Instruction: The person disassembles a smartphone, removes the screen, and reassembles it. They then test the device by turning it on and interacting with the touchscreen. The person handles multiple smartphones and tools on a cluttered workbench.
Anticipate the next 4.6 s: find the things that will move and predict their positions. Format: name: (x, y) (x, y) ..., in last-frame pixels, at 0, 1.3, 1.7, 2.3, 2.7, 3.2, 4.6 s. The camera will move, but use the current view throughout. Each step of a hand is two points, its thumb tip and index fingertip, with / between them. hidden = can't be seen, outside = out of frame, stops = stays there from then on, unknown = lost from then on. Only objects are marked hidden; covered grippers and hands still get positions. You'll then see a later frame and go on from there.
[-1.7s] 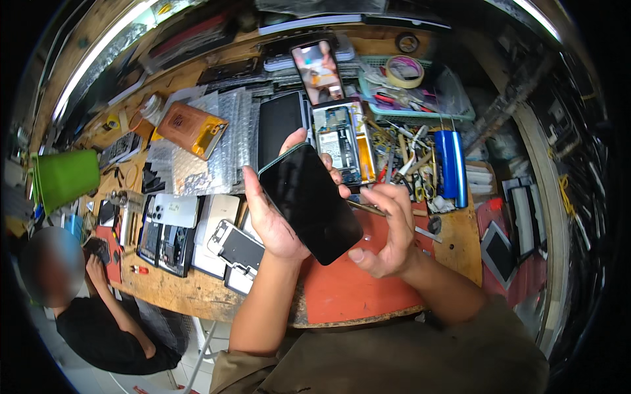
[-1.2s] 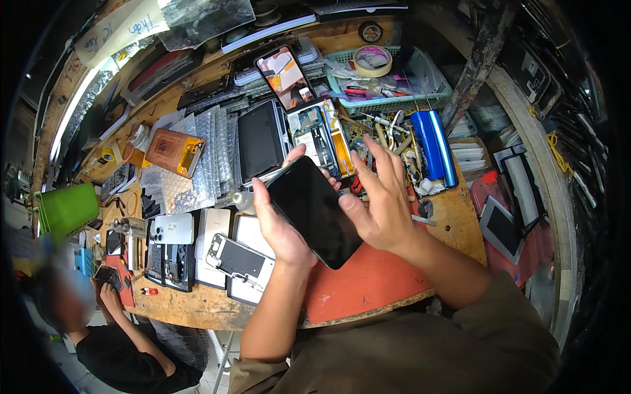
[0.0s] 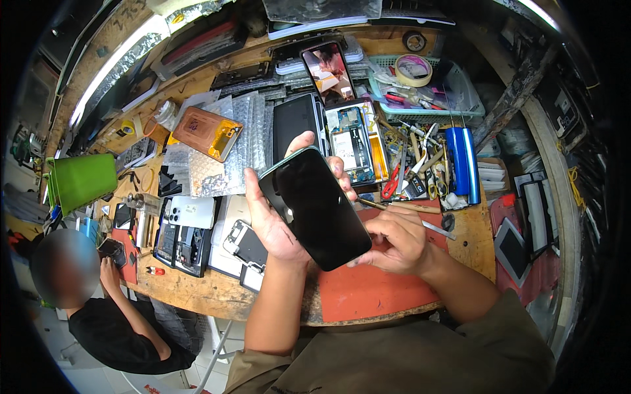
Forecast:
green-edged iPhone with loose screen: (314, 208) (321, 200) (328, 187) (309, 180) (301, 188) (294, 198) (292, 199)
left hand: (239, 170)/(306, 130) (242, 173)/(300, 129) (257, 165)/(303, 122) (232, 163)/(260, 120) (223, 169)/(279, 118) (215, 175)/(284, 138) (215, 175)/(283, 148)
right hand: (350, 265)/(365, 233) (340, 275)/(332, 222) (361, 250)/(378, 184) (355, 227)/(352, 181) (333, 239)/(350, 198) (326, 252)/(348, 210) (327, 249)/(348, 207)

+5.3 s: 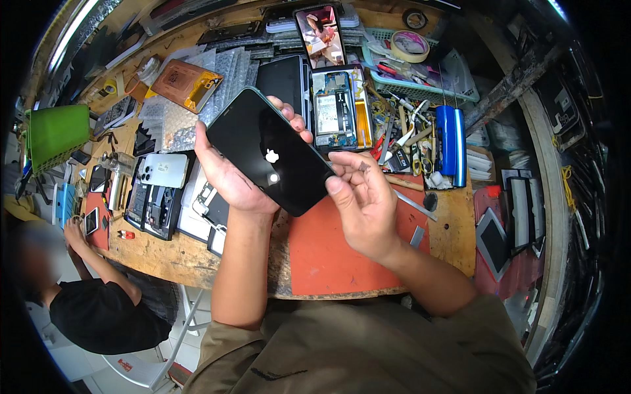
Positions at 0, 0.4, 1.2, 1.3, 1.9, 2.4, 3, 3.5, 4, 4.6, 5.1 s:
green-edged iPhone with loose screen: (271, 153) (272, 152) (273, 150) (274, 148) (289, 142) (289, 143) (273, 148) (286, 145) (278, 152) (289, 146) (299, 150)
left hand: (195, 124)/(272, 101) (200, 121)/(273, 99) (203, 119)/(271, 99) (198, 120)/(273, 98) (208, 117)/(280, 86) (212, 108)/(260, 86) (185, 137)/(246, 82) (214, 116)/(257, 93) (183, 144)/(249, 87) (213, 134)/(262, 90) (254, 112)/(283, 84)
right hand: (322, 183)/(330, 154) (324, 182)/(321, 168) (345, 161)/(347, 144) (312, 197)/(329, 146) (368, 151)/(330, 153) (371, 142)/(326, 145) (372, 148)/(327, 150) (370, 139)/(328, 147) (385, 142)/(331, 144) (369, 174)/(332, 160) (319, 216)/(325, 150)

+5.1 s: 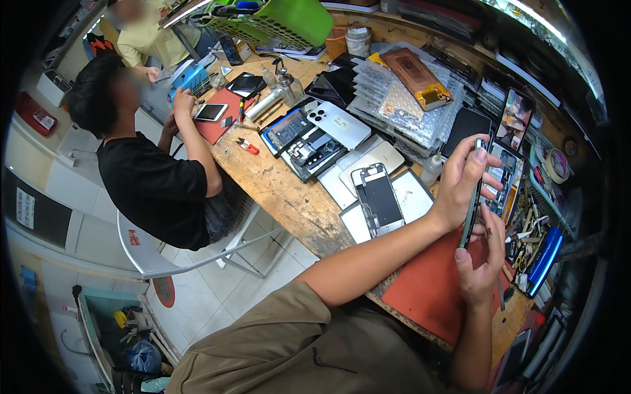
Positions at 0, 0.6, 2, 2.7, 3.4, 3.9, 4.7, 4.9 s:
green-edged iPhone with loose screen: (475, 194) (479, 190) (477, 192) (478, 191) (504, 188) (461, 274) (452, 275) (452, 275)
white iPhone with gold cat sticker: hidden (245, 98) (245, 98) (245, 98) (245, 98) (258, 96) (374, 217) (387, 237)
left hand: (478, 148)/(486, 139) (455, 138)/(493, 137) (460, 138)/(492, 144) (463, 140)/(493, 145) (459, 138)/(462, 111) (258, 90)/(235, 98) (362, 188)/(382, 185) (383, 210)/(408, 213)
right hand: (455, 250)/(483, 206) (460, 240)/(493, 203) (451, 241)/(485, 206) (452, 240)/(485, 206) (488, 238)/(517, 199) (460, 310)/(483, 284) (386, 266)/(393, 232) (390, 273)/(393, 240)

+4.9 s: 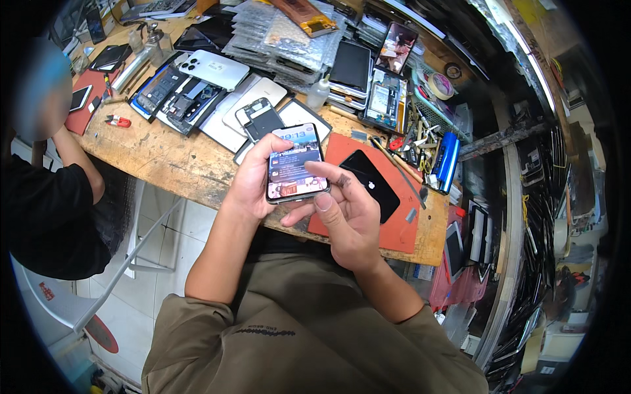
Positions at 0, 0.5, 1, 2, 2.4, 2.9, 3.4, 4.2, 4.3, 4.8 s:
white iPhone with gold cat sticker: (297, 163) (306, 166) (307, 161) (299, 173) (300, 175) (293, 167) (294, 167) (296, 167) (296, 167) (305, 174)
left hand: (282, 139)/(309, 137) (291, 142)/(303, 122) (270, 122)/(307, 104) (240, 147)/(310, 113) (242, 150)/(310, 117) (246, 127)/(295, 103) (247, 126)/(297, 105) (251, 127)/(300, 107) (251, 128)/(301, 108) (260, 129)/(302, 113)
right hand: (319, 193)/(306, 163) (341, 219)/(323, 183) (327, 221)/(334, 177) (317, 216)/(321, 185) (315, 217)/(320, 188) (315, 221)/(319, 182) (318, 226)/(324, 178) (320, 226)/(324, 180) (319, 227)/(324, 180) (332, 224)/(338, 177)

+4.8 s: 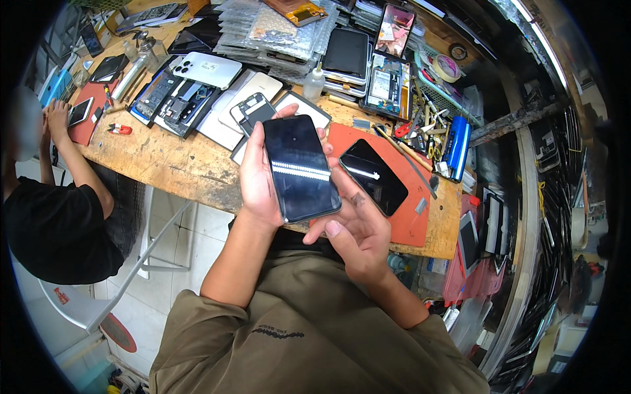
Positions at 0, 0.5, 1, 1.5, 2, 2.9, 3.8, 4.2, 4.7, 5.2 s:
white iPhone with gold cat sticker: (301, 168) (305, 176) (309, 175) (320, 160) (322, 158) (159, 104) (119, 77) (116, 67) stops
left hand: (253, 125)/(295, 105) (275, 131)/(312, 124) (271, 130)/(308, 121) (283, 127)/(289, 109) (204, 139)/(276, 104) (147, 102)/(161, 95) (114, 74)/(109, 85) (102, 60)/(103, 57) (414, 385)/(425, 351) (415, 369)/(429, 353)
right hand: (331, 220)/(336, 169) (336, 224)/(340, 168) (336, 224)/(348, 165) (354, 198)/(320, 201) (363, 192)/(325, 201) (316, 225)/(314, 201) (321, 219)/(319, 208) (311, 226)/(313, 212) (336, 255)/(339, 242) (385, 212)/(401, 181)

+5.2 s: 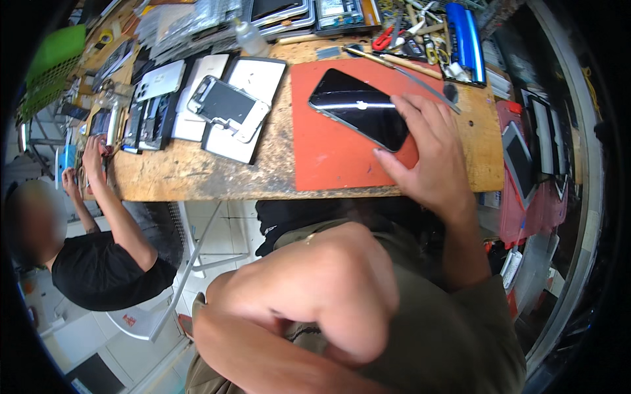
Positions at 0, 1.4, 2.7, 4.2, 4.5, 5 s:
green-edged iPhone with loose screen: (359, 109) (303, 17) (301, 20) (309, 23) (318, 27) (315, 28)
left hand: outside (227, 1)/outside (227, 5)/outside (240, 1)/outside outside outside
right hand: (394, 147)/(397, 102) (330, 86)/(356, 28) (355, 80)/(340, 48) (348, 66)/(343, 52) (352, 52)/(346, 61) (347, 76)/(339, 62)

